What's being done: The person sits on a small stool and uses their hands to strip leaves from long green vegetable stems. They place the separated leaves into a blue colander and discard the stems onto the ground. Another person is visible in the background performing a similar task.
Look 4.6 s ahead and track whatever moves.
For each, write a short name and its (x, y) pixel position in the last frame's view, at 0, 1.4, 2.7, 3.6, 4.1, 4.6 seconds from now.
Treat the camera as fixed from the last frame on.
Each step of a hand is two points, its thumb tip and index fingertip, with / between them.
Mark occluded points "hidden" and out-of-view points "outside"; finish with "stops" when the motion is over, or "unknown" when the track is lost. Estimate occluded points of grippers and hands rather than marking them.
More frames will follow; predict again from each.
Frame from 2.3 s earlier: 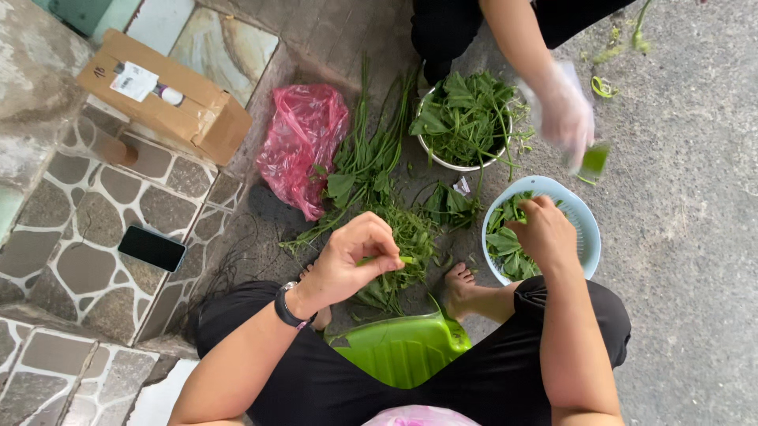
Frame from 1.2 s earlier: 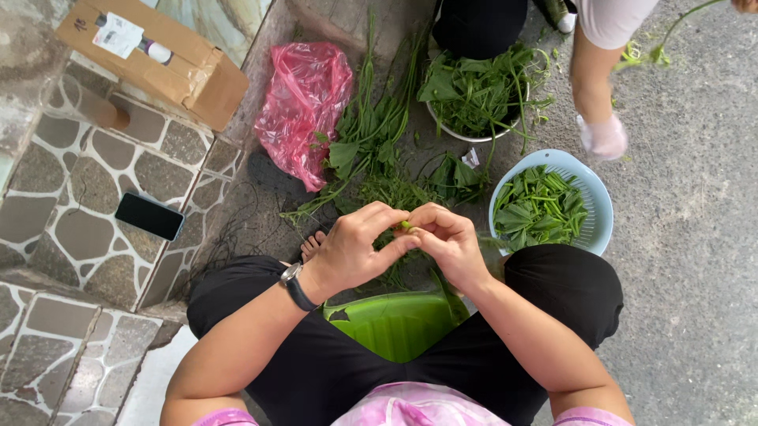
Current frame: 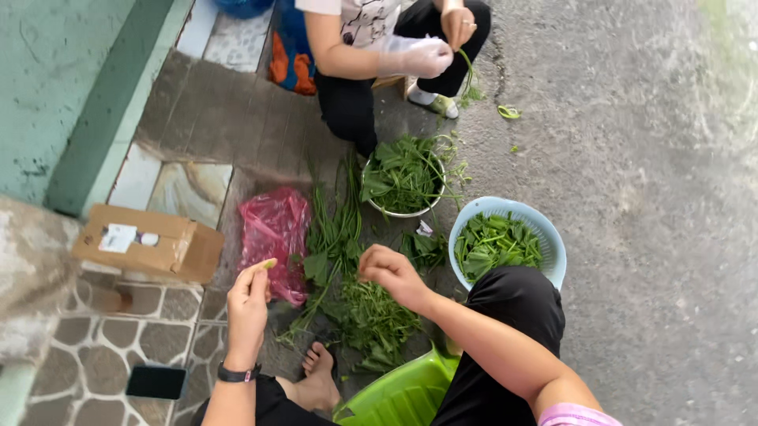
green vegetable stem with leaf: (269, 264) (358, 277) (354, 298) (385, 254) (357, 281) (353, 293)
left hand: (261, 270)/(275, 261) (347, 296)/(351, 285) (358, 309)/(356, 296) (325, 299)/(322, 294) (352, 296)/(354, 286) (357, 298)/(358, 289)
right hand: (364, 271)/(365, 282) (372, 257)/(366, 254) (353, 294)/(348, 290) (408, 227)/(404, 219) (367, 268)/(359, 265) (355, 290)/(349, 288)

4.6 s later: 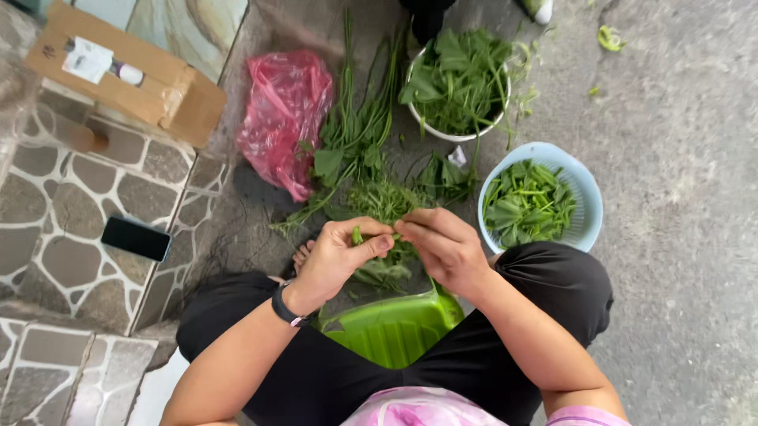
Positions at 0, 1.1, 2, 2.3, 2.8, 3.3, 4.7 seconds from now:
green vegetable stem with leaf: (394, 234) (396, 246) (383, 242) (370, 247) (381, 249) (376, 251) (385, 253)
left hand: (396, 239)/(398, 228) (392, 242)/(392, 238) (402, 262)/(402, 251) (399, 251)/(396, 247) (387, 249)/(385, 253) (393, 256)/(396, 254) (406, 268)/(392, 240)
right hand: (402, 235)/(394, 231) (408, 243)/(400, 237) (405, 253)/(394, 253) (409, 255)/(387, 244) (417, 261)/(398, 241) (415, 260)/(403, 239) (411, 252)/(402, 247)

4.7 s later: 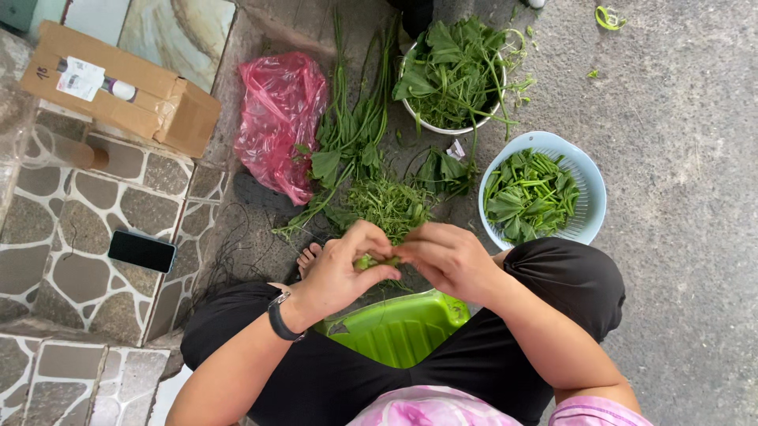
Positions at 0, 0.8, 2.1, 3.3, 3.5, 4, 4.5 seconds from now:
green vegetable stem with leaf: (379, 260) (373, 246) (348, 221) (396, 243) stops
left hand: (400, 274)/(385, 247) (384, 239)/(390, 233) (344, 233)/(358, 187) (387, 249)/(396, 237) (386, 245)/(398, 239) (387, 243)/(396, 234) (382, 235)/(394, 235)
right hand: (405, 258)/(396, 253) (396, 246)/(387, 248) (497, 197)/(504, 169) (402, 254)/(400, 243) (395, 254)/(390, 241) (395, 250)/(395, 237) (399, 247)/(400, 236)

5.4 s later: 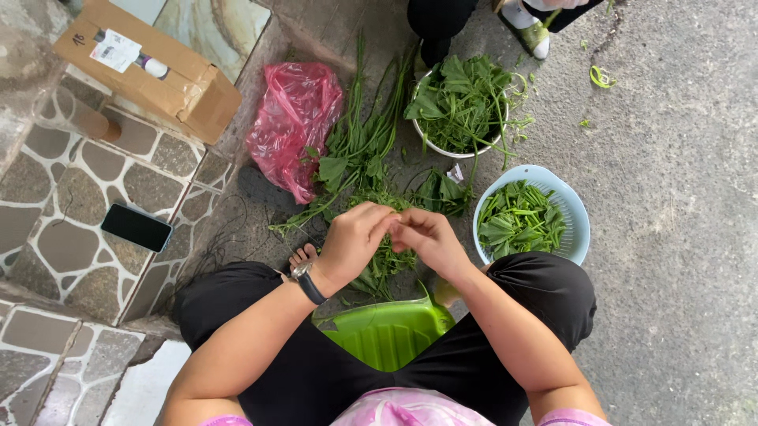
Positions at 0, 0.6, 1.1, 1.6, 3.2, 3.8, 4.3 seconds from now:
green vegetable stem with leaf: (397, 220) (385, 218) (376, 208) (376, 197) hidden hidden (368, 244)
left hand: (391, 215)/(393, 213) (374, 195)/(384, 202) (357, 186)/(373, 191) (383, 210)/(391, 210) (370, 231)/(387, 214) (358, 246)/(371, 222) (353, 251)/(361, 234)
right hand: (391, 228)/(388, 228) (392, 236)/(390, 239) (389, 243)/(383, 244) (382, 234)/(378, 233) (412, 235)/(399, 221) (403, 230)/(390, 223) (397, 238)/(390, 237)

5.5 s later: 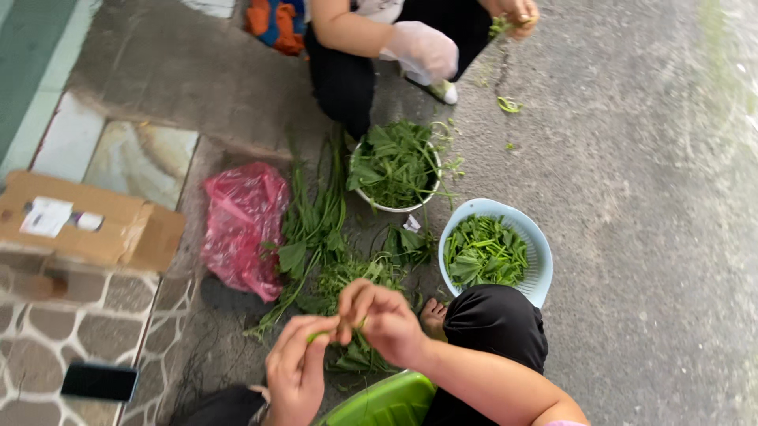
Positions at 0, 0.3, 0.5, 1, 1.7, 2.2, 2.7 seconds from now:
green vegetable stem with leaf: (326, 334) (313, 313) (250, 299) (298, 298) (333, 324) (300, 325) (267, 321)
left hand: (318, 336)/(335, 323) (270, 308)/(298, 304) (179, 298)/(213, 286) (292, 306)/(298, 296) (324, 329)/(331, 319) (275, 303)/(285, 301) (274, 304)/(272, 305)
right hand: (360, 327)/(356, 325) (368, 290)/(364, 290) (403, 270)/(398, 268) (332, 352)/(313, 348) (343, 328)/(336, 325) (338, 335)/(335, 338) (335, 333)/(322, 316)

